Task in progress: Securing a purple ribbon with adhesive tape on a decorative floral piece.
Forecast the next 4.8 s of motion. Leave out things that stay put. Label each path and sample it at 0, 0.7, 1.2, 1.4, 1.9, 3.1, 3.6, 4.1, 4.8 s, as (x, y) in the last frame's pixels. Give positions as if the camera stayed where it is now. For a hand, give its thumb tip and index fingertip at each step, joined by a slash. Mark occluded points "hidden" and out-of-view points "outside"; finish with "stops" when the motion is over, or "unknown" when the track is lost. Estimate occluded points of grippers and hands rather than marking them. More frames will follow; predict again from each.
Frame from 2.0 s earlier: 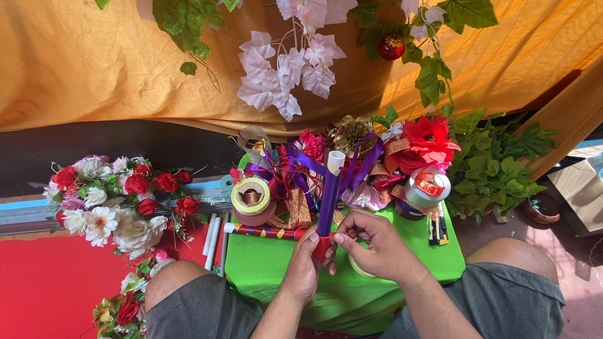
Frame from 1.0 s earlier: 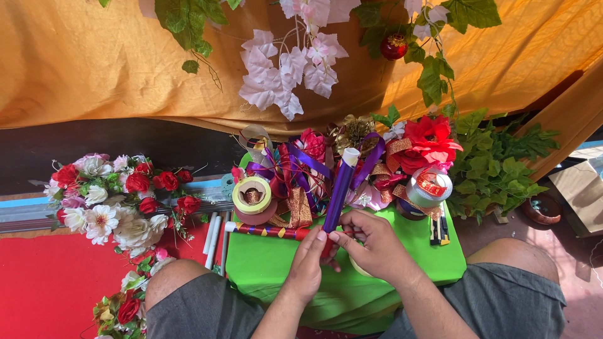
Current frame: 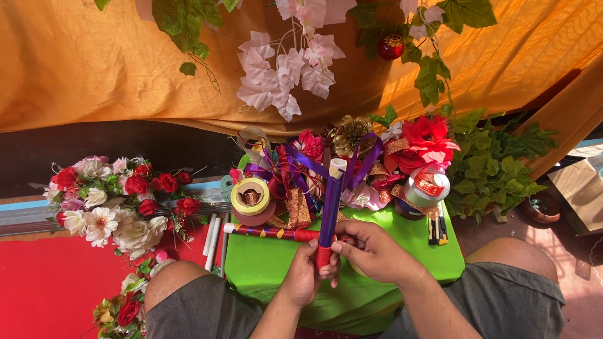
white tube wrapped in purple and red ribbon: (330, 215) (327, 204) (327, 206) (328, 212) (329, 205) (327, 205) (331, 212) (324, 203) (333, 203)
left hand: (315, 239)/(333, 263) (320, 236)/(332, 242) (316, 236)/(332, 254) (315, 240)/(331, 261) (322, 235)/(338, 240) (317, 233)/(336, 238) (318, 235)/(336, 252) (323, 237)/(336, 232) (323, 234)/(337, 231)
right hand: (332, 245)/(320, 239) (328, 237)/(332, 236) (332, 239)/(334, 238) (329, 244)/(319, 237) (332, 238)/(325, 238) (335, 235)/(336, 236) (330, 242)/(323, 243) (328, 238)/(329, 235) (334, 233)/(331, 230)

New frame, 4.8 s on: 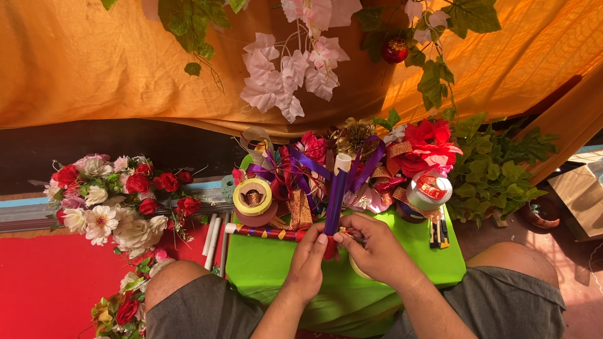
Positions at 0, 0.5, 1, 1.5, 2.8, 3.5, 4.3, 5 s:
white tube wrapped in purple and red ribbon: (335, 205) (322, 207) (333, 205) (322, 206) (325, 204) (329, 211) (323, 210) (331, 209)
left hand: (324, 236)/(338, 233) (318, 235)/(331, 238) (324, 234)/(339, 231) (319, 235)/(332, 238) (320, 233)/(333, 243) (318, 239)/(336, 257) (320, 237)/(335, 252) (323, 237)/(341, 239)

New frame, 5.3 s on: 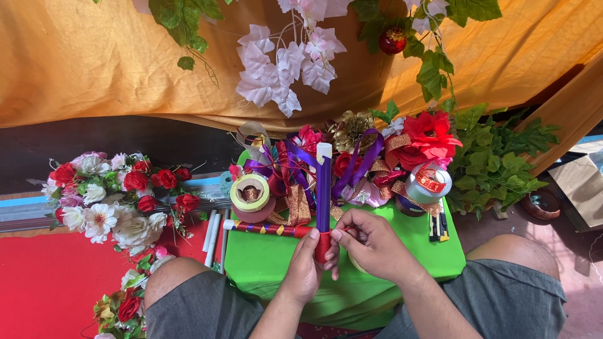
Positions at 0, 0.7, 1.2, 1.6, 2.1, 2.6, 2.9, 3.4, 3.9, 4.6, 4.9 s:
left hand: (317, 229)/(335, 246) (322, 229)/(338, 230) (315, 231)/(331, 246) (319, 235)/(337, 258) (317, 233)/(334, 239) (314, 237)/(332, 257) (321, 229)/(340, 230) (322, 227)/(340, 229) (317, 225)/(335, 239) (321, 229)/(335, 243) (316, 233)/(334, 258)
right hand: (333, 234)/(338, 238) (334, 232)/(327, 225) (329, 234)/(332, 237) (331, 239)/(322, 236) (326, 235)/(329, 236) (333, 240)/(338, 240) (335, 235)/(344, 238) (338, 229)/(338, 229) (344, 224)/(343, 226) (336, 231)/(340, 234) (335, 240)/(341, 241)

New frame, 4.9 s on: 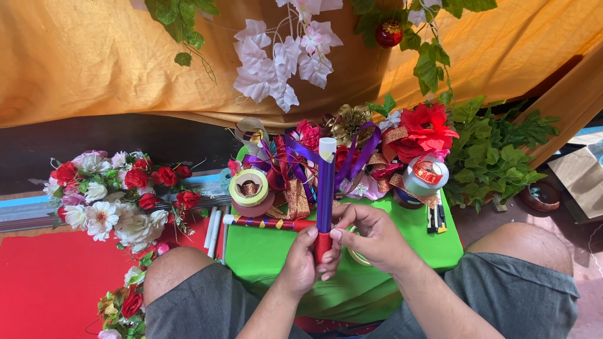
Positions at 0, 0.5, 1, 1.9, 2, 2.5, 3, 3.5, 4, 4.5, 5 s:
white tube wrapped in purple and red ribbon: (325, 201) (327, 192) (319, 190) (327, 190) (328, 189) (324, 188) (331, 193) (333, 195) (327, 195) (332, 197) (324, 194)
left hand: (315, 227)/(333, 251) (324, 221)/(343, 219) (317, 219)/(329, 238) (326, 221)/(338, 222) (330, 221)/(340, 221) (322, 218)/(334, 223) (324, 220)/(337, 223) (325, 220)/(337, 227) (319, 219)/(334, 229) (324, 220)/(339, 227) (317, 216)/(334, 230)
right hand: (333, 233)/(339, 233) (333, 224)/(335, 223) (331, 227)/(337, 225) (332, 224)/(335, 221) (335, 220)/(339, 221) (332, 230)/(335, 238) (338, 221)/(338, 222) (337, 223)/(340, 226) (334, 226)/(333, 220) (335, 228)/(339, 227) (333, 222)/(334, 221)

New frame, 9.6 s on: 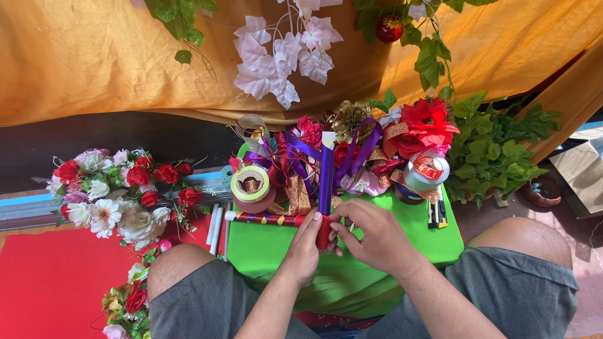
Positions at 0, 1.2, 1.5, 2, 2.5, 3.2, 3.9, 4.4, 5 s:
white tube wrapped in purple and red ribbon: (325, 190) (329, 199) (330, 198) (334, 200) (331, 193) (332, 194) (338, 198) (327, 193) (328, 194)
left hand: (320, 214)/(334, 223) (325, 218)/(338, 235) (325, 218)/(338, 234) (327, 219)/(341, 235) (325, 215)/(336, 225) (324, 215)/(337, 226) (326, 218)/(332, 236) (320, 213)/(334, 231) (322, 215)/(336, 228)

